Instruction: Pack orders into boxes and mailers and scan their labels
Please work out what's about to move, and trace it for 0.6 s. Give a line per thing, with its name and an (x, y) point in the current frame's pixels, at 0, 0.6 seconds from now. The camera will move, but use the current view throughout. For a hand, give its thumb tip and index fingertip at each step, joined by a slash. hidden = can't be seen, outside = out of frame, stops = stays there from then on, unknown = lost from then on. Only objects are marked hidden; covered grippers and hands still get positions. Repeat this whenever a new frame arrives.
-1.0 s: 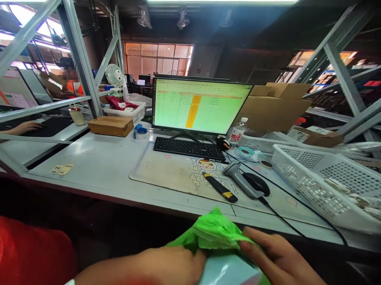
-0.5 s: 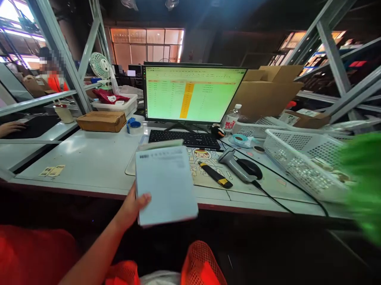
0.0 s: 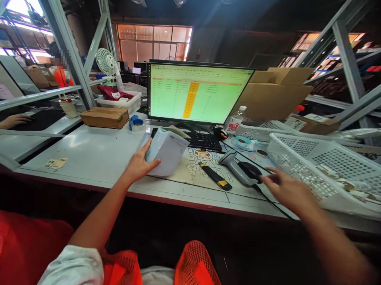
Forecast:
grey barcode scanner: (236, 167) (223, 172)
left hand: (160, 162)/(151, 143) (158, 143)/(155, 134)

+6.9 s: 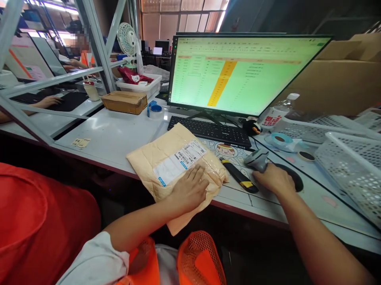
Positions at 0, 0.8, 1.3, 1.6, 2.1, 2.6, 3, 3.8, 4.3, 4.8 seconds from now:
grey barcode scanner: (259, 162) (258, 149) (260, 144) (264, 154) (271, 172) stops
black and yellow utility knife: (239, 175) (239, 175) (239, 175) (239, 175) (239, 175) (240, 166) (288, 147) (196, 165) (237, 170) (184, 166)
tan Sbeaut padded mailer: (176, 170) (179, 176) (181, 168) (181, 168) (184, 178) (182, 165) (176, 171) (176, 174) (167, 176) (165, 174)
left hand: (207, 191)/(205, 181) (204, 196)/(206, 186) (194, 254)/(246, 227) unknown
right hand: (250, 169)/(266, 171) (251, 158)/(256, 162) (254, 148)/(258, 143) (233, 146)/(231, 139) (227, 140)/(228, 135) (241, 172)/(236, 165) (296, 147)/(286, 138) (196, 170)/(190, 158) (234, 172)/(235, 165) (181, 171)/(177, 162)

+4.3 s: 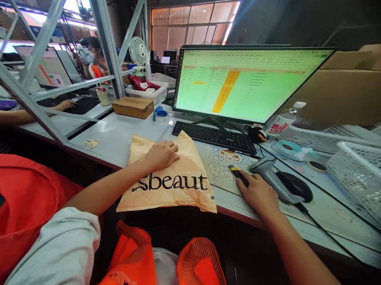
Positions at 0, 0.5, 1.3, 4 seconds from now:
black and yellow utility knife: (239, 175) (185, 168) (258, 186) (258, 186)
tan Sbeaut padded mailer: (170, 177) (167, 176) (165, 178) (214, 252)
left hand: (179, 156)/(176, 153) (161, 153)/(158, 157) (176, 154)/(172, 159) unknown
right hand: (237, 177)/(238, 171) (182, 172)/(179, 164) (194, 170)/(192, 160) (264, 224)/(252, 225)

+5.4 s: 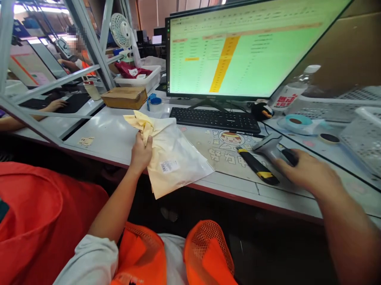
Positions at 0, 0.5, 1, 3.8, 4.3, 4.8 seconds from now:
grey barcode scanner: (271, 150) (264, 155) (236, 155) (255, 139) (264, 154) (264, 154)
bunch of yellow and translucent product bags: (170, 156) (179, 155) (176, 155) (168, 162) (147, 155) (119, 146)
black computer mouse: (290, 156) (290, 156) (290, 156) (290, 156) (308, 155) (308, 158)
left hand: (151, 137)/(145, 132) (162, 135)/(155, 124) (160, 139)/(152, 130) (142, 137)/(141, 142) unknown
right hand: (279, 160)/(297, 155) (255, 168)/(258, 167) (230, 171)/(226, 165) (254, 149)/(256, 142) (283, 152)/(284, 144) (297, 158)/(299, 148)

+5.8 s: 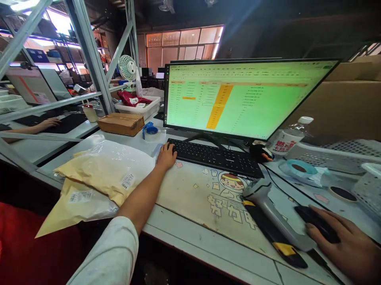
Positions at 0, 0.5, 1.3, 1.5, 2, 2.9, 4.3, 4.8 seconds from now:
left hand: (175, 152)/(174, 146) (175, 152)/(174, 148) (175, 152)/(174, 148) (175, 152)/(175, 148) (174, 152)/(174, 149) (178, 155)/(176, 148) (185, 161)/(179, 151) (185, 161)/(180, 150)

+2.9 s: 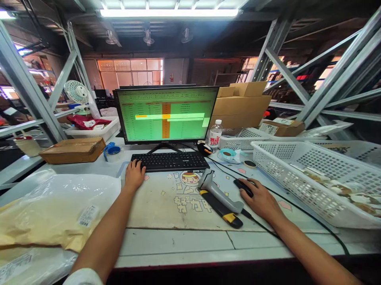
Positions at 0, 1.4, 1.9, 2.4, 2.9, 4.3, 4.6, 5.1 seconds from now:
left hand: (143, 167)/(141, 162) (151, 171)/(145, 163) stops

